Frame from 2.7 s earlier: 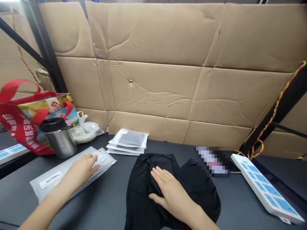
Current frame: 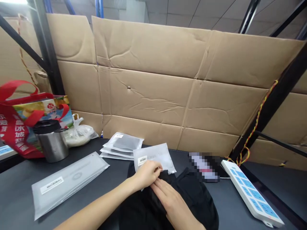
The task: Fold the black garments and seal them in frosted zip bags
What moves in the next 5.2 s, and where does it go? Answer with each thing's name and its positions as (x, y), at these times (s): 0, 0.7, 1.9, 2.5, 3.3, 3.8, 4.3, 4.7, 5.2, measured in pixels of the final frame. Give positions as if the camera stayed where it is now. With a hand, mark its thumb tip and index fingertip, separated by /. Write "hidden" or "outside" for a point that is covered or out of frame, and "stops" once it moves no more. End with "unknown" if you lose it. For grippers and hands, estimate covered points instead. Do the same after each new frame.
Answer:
frosted zip bag with barcode label: (153, 160) (148, 170) (154, 170) (164, 175) (163, 172) (162, 171) (160, 174) (160, 173) (162, 172)
black garment: (158, 188) (160, 183) (158, 175) (164, 176) (163, 174) (163, 173) (161, 174) (162, 174) (164, 172)
left hand: (161, 171)/(164, 175) (154, 177)/(157, 181) (156, 182)/(157, 179) (160, 193)/(157, 184) (157, 180)/(161, 182) (156, 185)/(165, 172) (152, 199)/(162, 181) (167, 184)/(168, 167) (174, 186)/(172, 173)
right hand: (168, 199)/(149, 181) (170, 199)/(155, 182) (152, 183)/(150, 165) (172, 196)/(163, 191) (158, 185)/(155, 178) (170, 187)/(168, 178) (177, 186)/(167, 174) (171, 191)/(168, 174) (187, 188)/(178, 180)

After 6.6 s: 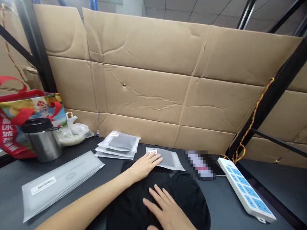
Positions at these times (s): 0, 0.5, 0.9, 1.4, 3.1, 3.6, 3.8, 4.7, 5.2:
frosted zip bag with barcode label: (164, 158) (157, 154) stops
black garment: (165, 158) (157, 154) stops
black garment: (161, 195) (149, 200) (144, 204) (142, 209) (150, 194) (153, 187) (152, 188) (152, 186) (146, 182)
left hand: (150, 165)/(162, 160) (138, 162)/(139, 163) (118, 170)/(119, 168) (106, 186)/(114, 187) (111, 184)/(110, 184) (127, 164)/(122, 168) (127, 165)/(125, 165) (183, 206)/(182, 186) (134, 201)/(144, 183)
right hand: outside/(141, 203) (158, 190)/(156, 180) (161, 168)/(162, 169) (170, 191)/(165, 192) (185, 186)/(190, 200) (181, 180)/(189, 192) (181, 180)/(185, 186) (181, 169)/(184, 173) (170, 172)/(169, 174)

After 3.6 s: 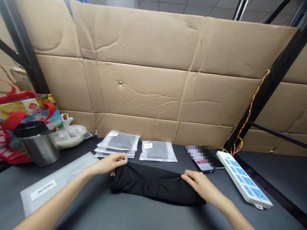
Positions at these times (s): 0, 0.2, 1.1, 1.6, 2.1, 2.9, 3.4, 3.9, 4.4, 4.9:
frosted zip bag with barcode label: (59, 182) (59, 182) (59, 182) (59, 182) (59, 182) (59, 182) (59, 182) (99, 183) (145, 185) (142, 182)
black garment: (156, 184) (154, 184) (154, 183) (153, 181) (176, 176) (164, 171) (163, 176) (164, 173) (176, 169) (162, 193)
left hand: (128, 162)/(123, 167) (128, 163)/(125, 164) (185, 199)/(184, 180) (137, 198)/(146, 180) (145, 204)/(153, 182) (151, 193)/(159, 178) (104, 177)/(107, 172) unknown
right hand: (183, 175)/(190, 185) (182, 175)/(186, 180) (182, 164)/(185, 167) (171, 168)/(170, 169) (189, 170)/(193, 171) (158, 173)/(158, 167) (158, 197)/(158, 166) (160, 182)/(159, 165) (177, 169)/(172, 157) (161, 218)/(151, 195)

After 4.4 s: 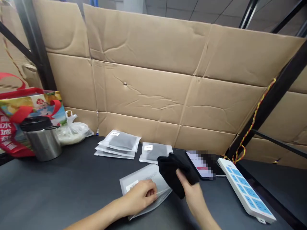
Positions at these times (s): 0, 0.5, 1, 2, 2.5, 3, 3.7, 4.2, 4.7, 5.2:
frosted zip bag with barcode label: (145, 187) (144, 184) (153, 183) (152, 184) (152, 185) (151, 183) (153, 183) (162, 175) (156, 150) (155, 150)
black garment: (177, 173) (160, 198) (157, 186) (154, 186) (154, 185) (153, 181) (154, 181) (165, 174) (158, 149) (156, 149)
left hand: (156, 195)/(157, 199) (153, 185)/(153, 191) (163, 196)/(164, 206) (152, 210)/(168, 192) (177, 201)/(179, 196) (178, 196)/(177, 192) (132, 203)/(135, 200) (156, 180)/(169, 170) (158, 162)/(161, 150) (144, 179)/(152, 167)
right hand: (178, 173)/(173, 160) (159, 223)/(150, 199) (147, 187)/(142, 173) (177, 196)/(172, 193) (185, 195)/(180, 195) (182, 194)/(178, 195) (181, 196)/(177, 200) (180, 195)/(176, 187) unknown

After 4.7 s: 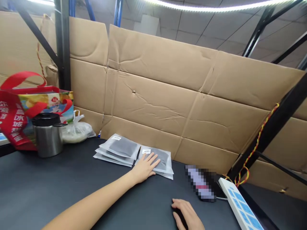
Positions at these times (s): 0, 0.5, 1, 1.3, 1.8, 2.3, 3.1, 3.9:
left hand: (156, 174)/(161, 161) (141, 190)/(150, 178) (123, 188)/(130, 175) stops

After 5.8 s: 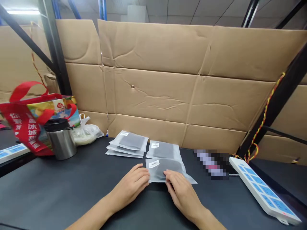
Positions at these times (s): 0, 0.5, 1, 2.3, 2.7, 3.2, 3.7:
frosted zip bag with barcode label: (168, 171) (169, 174) (165, 170) (162, 170) (161, 169) (158, 181) (85, 189)
black garment: (169, 169) (170, 172) (167, 169) (163, 170) (163, 171) (164, 207) (155, 208)
left hand: (147, 182)/(151, 183) (148, 185)/(152, 189) (146, 182)/(148, 188) (153, 192)/(152, 197) (159, 182)/(159, 186) (159, 180)/(166, 171) (93, 184)/(102, 169)
right hand: (169, 184)/(165, 184) (159, 185)/(156, 189) (192, 181)/(189, 183) (176, 186)/(168, 174) (173, 178)/(169, 180) (172, 214)/(166, 210) (166, 226)/(165, 216)

